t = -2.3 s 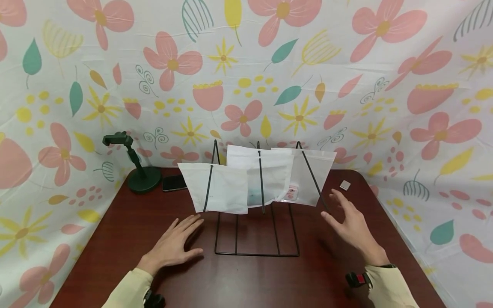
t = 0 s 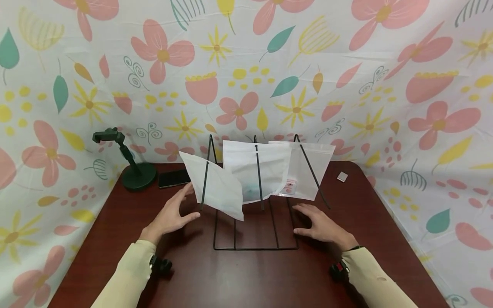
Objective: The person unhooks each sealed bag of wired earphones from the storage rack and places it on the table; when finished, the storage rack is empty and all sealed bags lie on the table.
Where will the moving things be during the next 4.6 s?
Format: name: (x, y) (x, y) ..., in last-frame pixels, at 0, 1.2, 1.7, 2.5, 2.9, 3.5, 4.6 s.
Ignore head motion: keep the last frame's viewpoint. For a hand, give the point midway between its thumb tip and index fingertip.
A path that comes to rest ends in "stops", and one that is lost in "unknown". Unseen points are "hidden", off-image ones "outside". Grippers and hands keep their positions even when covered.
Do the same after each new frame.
white sealed bag with white earphones: (214, 187) (212, 185) (214, 186) (212, 190) (212, 194) (213, 199) (212, 212)
left hand: (204, 198) (202, 190) (202, 190) (200, 193) (200, 197) (199, 201) (197, 211)

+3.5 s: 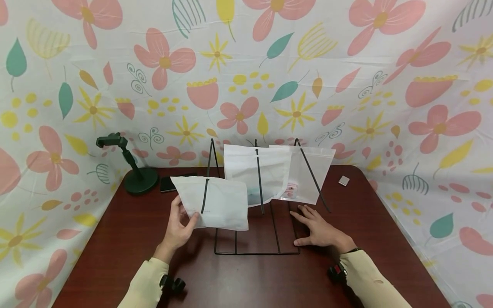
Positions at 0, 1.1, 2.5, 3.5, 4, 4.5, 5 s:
white sealed bag with white earphones: (213, 203) (213, 215) (212, 232) (204, 244) (195, 241) (189, 233) (186, 221)
left hand: (200, 204) (198, 215) (197, 228) (187, 237) (178, 239) (172, 234) (169, 223)

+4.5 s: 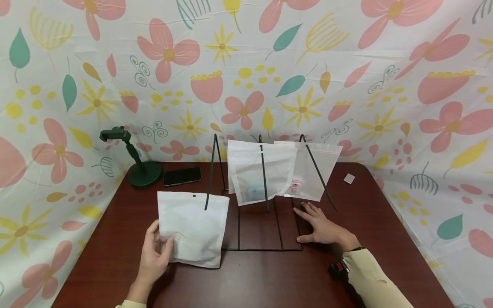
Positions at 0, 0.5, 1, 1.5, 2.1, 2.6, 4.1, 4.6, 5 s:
white sealed bag with white earphones: (192, 228) (189, 217) stops
left hand: (175, 229) (172, 218) (175, 211) (177, 210) (179, 210) (178, 210) (179, 216) (189, 211) (205, 205)

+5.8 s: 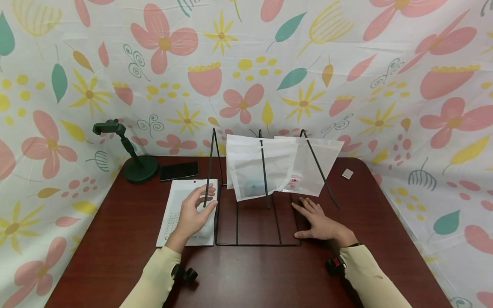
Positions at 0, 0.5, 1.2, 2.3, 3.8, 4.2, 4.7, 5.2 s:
translucent sealed bag with teal earphones: (262, 170) (262, 170) (262, 170) (261, 172) (261, 179) (262, 183) (263, 185) (263, 187)
left hand: (223, 193) (231, 187) (237, 183) (241, 178) (242, 183) (242, 186) (241, 189) (242, 193)

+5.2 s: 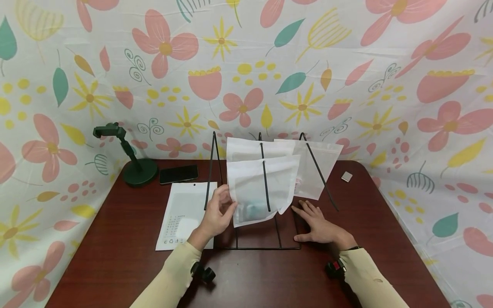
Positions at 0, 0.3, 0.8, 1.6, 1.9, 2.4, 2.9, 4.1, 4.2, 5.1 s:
translucent sealed bag with teal earphones: (263, 190) (263, 192) (263, 194) (264, 202) (264, 204) (265, 210) (265, 214) (266, 225) (266, 227) (267, 235)
left hand: (242, 195) (242, 198) (242, 201) (242, 210) (242, 211) (242, 217) (242, 222) (242, 233) (242, 235) (241, 242)

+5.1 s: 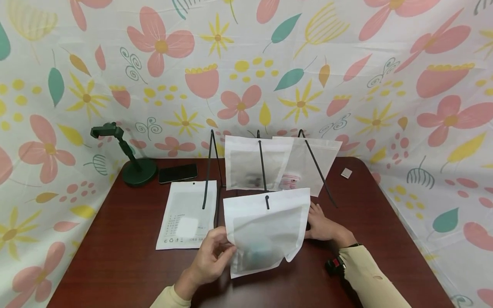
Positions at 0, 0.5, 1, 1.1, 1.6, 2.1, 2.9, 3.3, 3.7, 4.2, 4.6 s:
translucent sealed bag with teal earphones: (267, 233) (267, 237) (267, 241) (267, 242) (270, 251) (252, 257) (214, 250) (202, 246) (186, 243) (179, 241) (170, 240)
left hand: (241, 240) (240, 246) (240, 248) (240, 249) (240, 254) (223, 255) (191, 247) (177, 244) (162, 241) (155, 240) (147, 238)

